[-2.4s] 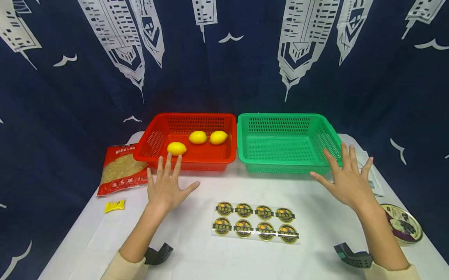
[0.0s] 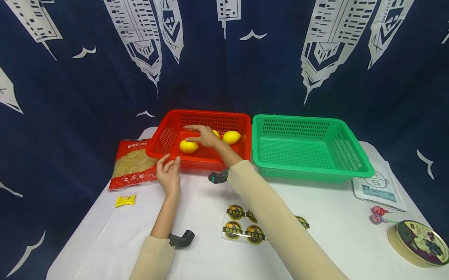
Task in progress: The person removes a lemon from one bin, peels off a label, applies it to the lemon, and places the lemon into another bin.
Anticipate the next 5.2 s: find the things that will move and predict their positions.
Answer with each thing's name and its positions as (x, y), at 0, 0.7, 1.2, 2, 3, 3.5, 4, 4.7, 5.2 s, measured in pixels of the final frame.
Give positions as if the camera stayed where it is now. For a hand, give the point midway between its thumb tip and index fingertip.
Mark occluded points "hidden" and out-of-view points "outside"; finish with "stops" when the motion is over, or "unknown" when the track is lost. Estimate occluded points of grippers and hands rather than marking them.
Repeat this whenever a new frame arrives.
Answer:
yellow lemon: (189, 145) (187, 148) (188, 139) (262, 170) (273, 196) (274, 191) stops
glossy sticker sheet: (262, 226) (262, 226) (262, 226) (262, 226) (262, 226) (262, 226) (262, 226) (269, 228) (270, 230)
left hand: (179, 155) (179, 156) (179, 156) (180, 156) (187, 164) (236, 204) (236, 210) stops
right hand: (190, 134) (188, 146) (191, 135) (265, 171) (276, 196) (266, 199) (248, 204) stops

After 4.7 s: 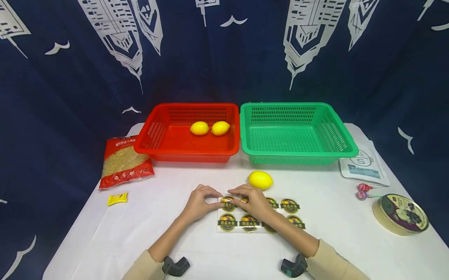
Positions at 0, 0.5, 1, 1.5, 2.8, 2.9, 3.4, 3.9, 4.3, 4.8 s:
yellow lemon: (260, 180) (260, 180) (260, 180) (260, 180) (262, 181) (259, 183) (255, 192) stops
round black and gold sticker: (229, 204) (230, 202) (229, 202) (231, 203) (283, 187) (280, 188) (259, 194) stops
left hand: (228, 201) (227, 199) (227, 195) (227, 197) (261, 181) (260, 183) (256, 192) stops
right hand: (234, 197) (236, 196) (236, 195) (239, 198) (291, 183) (288, 183) (265, 185) stops

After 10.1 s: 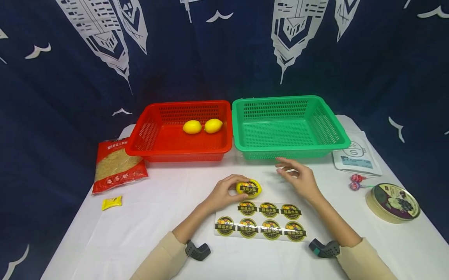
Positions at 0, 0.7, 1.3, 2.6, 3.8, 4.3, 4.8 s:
yellow lemon: (248, 188) (260, 154) (301, 102) (289, 129) stops
round black and gold sticker: (248, 188) (259, 153) (303, 101) (290, 126) stops
left hand: (254, 189) (264, 154) (307, 102) (295, 123) (163, 148) (169, 150) (169, 151)
right hand: (281, 166) (317, 144) (317, 147) (317, 147) (251, 122) (200, 111) (189, 121)

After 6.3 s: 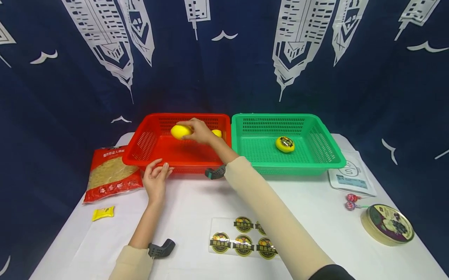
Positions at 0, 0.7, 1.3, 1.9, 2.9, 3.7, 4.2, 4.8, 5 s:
yellow lemon: (181, 131) (217, 157) (253, 198) (249, 203) stops
round black and gold sticker: (243, 225) (243, 225) (243, 225) (243, 225) (243, 225) (244, 225) (250, 220) (270, 204) (267, 205)
left hand: (169, 161) (169, 162) (169, 162) (182, 170) (233, 218) (234, 217) (231, 219) (249, 198) (250, 200)
right hand: (184, 132) (224, 158) (257, 197) (254, 203) (254, 217) (254, 220) (261, 215) (279, 200) (276, 201)

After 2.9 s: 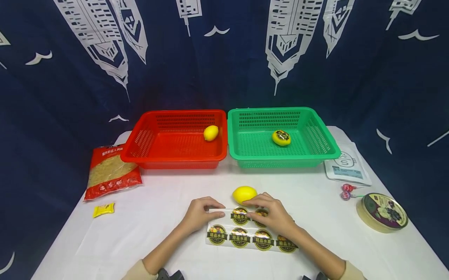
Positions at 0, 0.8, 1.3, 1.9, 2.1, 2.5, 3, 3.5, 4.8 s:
round black and gold sticker: (240, 216) (241, 218) (246, 213) (266, 197) (263, 198) (251, 198) (247, 197) stops
left hand: (230, 211) (230, 210) (228, 212) (245, 192) stops
right hand: (250, 209) (250, 212) (256, 207) (274, 192) (271, 193) (257, 191) (253, 189) (252, 190) (250, 195)

